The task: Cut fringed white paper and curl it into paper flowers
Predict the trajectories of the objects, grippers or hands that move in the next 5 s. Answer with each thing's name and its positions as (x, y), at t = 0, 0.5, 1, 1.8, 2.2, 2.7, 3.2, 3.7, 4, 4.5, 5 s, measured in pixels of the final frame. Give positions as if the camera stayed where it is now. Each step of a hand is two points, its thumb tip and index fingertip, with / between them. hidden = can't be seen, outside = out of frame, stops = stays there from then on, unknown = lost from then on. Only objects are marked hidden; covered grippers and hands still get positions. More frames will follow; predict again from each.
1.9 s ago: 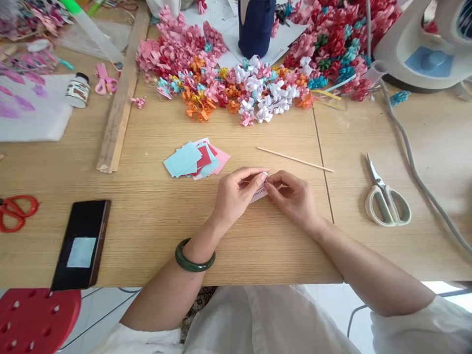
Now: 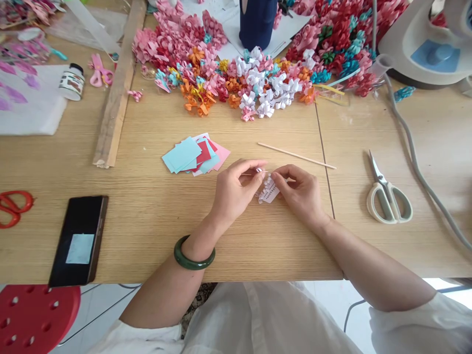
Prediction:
fringed white paper with printed text: (268, 190) (272, 191) (265, 193) (263, 193) (273, 201) (274, 202) (274, 201) (273, 201) (274, 199) (273, 200) (271, 202)
left hand: (265, 173)/(268, 164) (265, 173)/(269, 163) (267, 168)/(267, 171) (254, 158)/(255, 155) (266, 169)/(269, 161) (275, 173)/(266, 182) (275, 176)/(271, 176) (262, 165)/(264, 169) (277, 182)/(272, 165) (270, 171)/(271, 172) (267, 168)/(266, 164)
right hand: (270, 174)/(271, 180) (270, 170)/(273, 179) (268, 176)/(269, 185) (269, 177)/(268, 184) (265, 178)/(269, 182) (270, 177)/(269, 182) (270, 175)/(270, 182) (269, 174)/(269, 186) (272, 173)/(265, 180) (269, 175)/(262, 182) (267, 177)/(263, 187)

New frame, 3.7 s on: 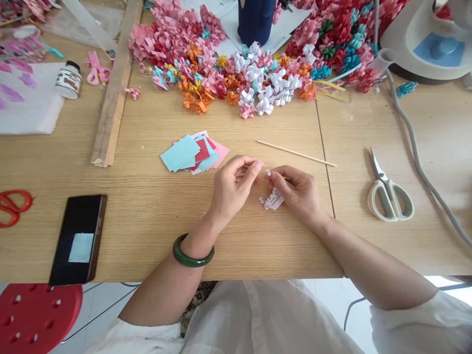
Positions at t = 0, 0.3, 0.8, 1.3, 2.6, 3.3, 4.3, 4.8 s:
left hand: (261, 162)/(263, 167) (277, 180)/(272, 162) (270, 169)/(271, 170) (266, 166)/(265, 162) (272, 173)/(273, 171) (266, 174)/(265, 177) (267, 174)/(273, 171) (266, 172)/(273, 173)

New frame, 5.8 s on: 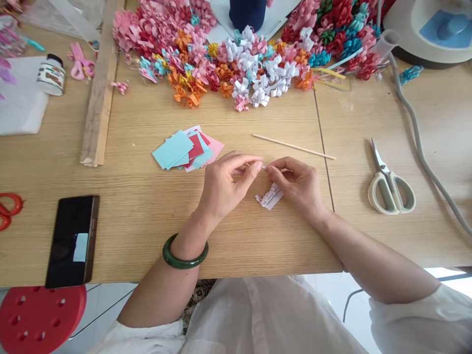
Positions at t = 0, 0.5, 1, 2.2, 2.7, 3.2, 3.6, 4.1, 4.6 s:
left hand: (262, 165)/(265, 160) (258, 169)/(264, 172) (264, 167)/(268, 168) (265, 172)/(261, 172) (261, 176)/(256, 176) (261, 171)/(255, 167) (271, 178)/(264, 167) (259, 166)/(261, 170) (261, 175)/(254, 175)
right hand: (266, 166)/(268, 173) (264, 172)/(263, 174) (266, 169)/(266, 174) (267, 170)/(261, 173) (264, 177)/(257, 176) (264, 173)/(262, 176) (265, 170)/(264, 173) (267, 170)/(263, 173) (273, 173)/(259, 173)

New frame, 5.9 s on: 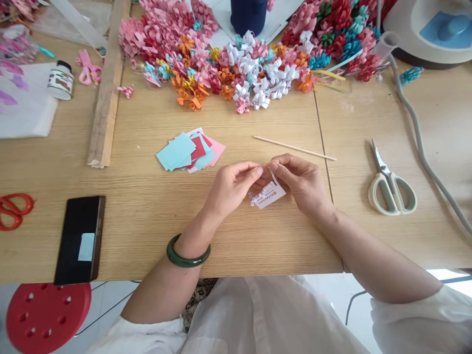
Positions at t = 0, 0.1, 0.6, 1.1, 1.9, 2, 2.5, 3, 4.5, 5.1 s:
fringed white paper with printed text: (268, 193) (267, 192) (266, 193) (261, 190) (258, 188) (258, 187) (256, 189) (254, 191) (265, 185) (264, 175)
left hand: (267, 169)/(268, 175) (269, 169)/(272, 178) (270, 168)/(268, 176) (270, 173)/(264, 173) (265, 166)/(267, 164) (263, 162)/(267, 163) (263, 163)/(261, 181) (268, 172)/(263, 178) (266, 165)/(269, 169) (264, 165)/(267, 162)
right hand: (268, 163)/(271, 169) (268, 164)/(271, 169) (266, 165)/(265, 168) (268, 160)/(268, 176) (264, 168)/(269, 173) (265, 169)/(270, 173) (262, 173)/(267, 174) (261, 174)/(264, 173) (266, 163)/(273, 174) (262, 168)/(268, 172)

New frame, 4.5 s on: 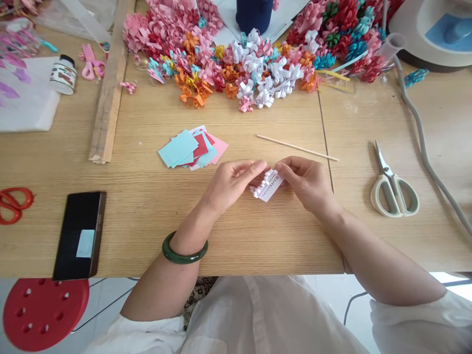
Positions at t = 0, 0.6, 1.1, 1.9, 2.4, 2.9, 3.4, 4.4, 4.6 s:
fringed white paper with printed text: (268, 184) (267, 174) (270, 174) (272, 171) (264, 175) (265, 159) (267, 170) (261, 180) (261, 180)
left hand: (269, 164)/(272, 168) (268, 164)/(270, 161) (263, 164)/(263, 156) (267, 164)/(271, 161) (268, 168)/(269, 161) (262, 152)/(272, 162) (271, 171)/(267, 165) (267, 171)/(265, 174) (267, 172)/(266, 174)
right hand: (269, 162)/(276, 173) (266, 167)/(271, 171) (269, 164)/(274, 169) (272, 165)/(277, 169) (268, 165)/(268, 172) (281, 169)/(274, 167) (278, 157)/(278, 162) (275, 172)/(267, 171) (275, 174)/(265, 173)

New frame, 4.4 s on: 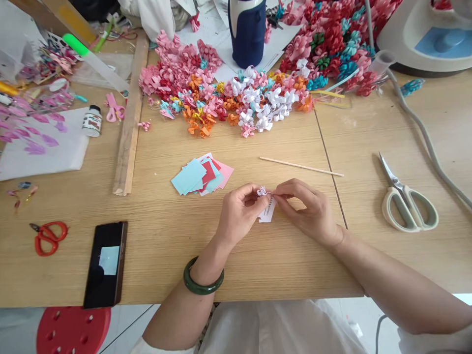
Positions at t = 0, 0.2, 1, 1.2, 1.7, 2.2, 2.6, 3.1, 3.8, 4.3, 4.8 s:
left hand: (272, 196)/(270, 197) (271, 196)/(271, 198) (268, 192)/(268, 193) (270, 194)/(270, 196) (270, 195)/(269, 197) (272, 196)/(271, 189) (270, 197)/(269, 181) (273, 192)/(266, 172) (273, 193)/(271, 178) stops
right hand: (278, 197)/(272, 197) (279, 198)/(269, 199) (278, 186)/(276, 191) (273, 192)/(275, 197) (269, 196)/(273, 198) (272, 194)/(275, 197) (279, 198)/(271, 202) (283, 197)/(269, 197) (272, 193)/(278, 198) (274, 190)/(280, 196) (274, 194)/(274, 194)

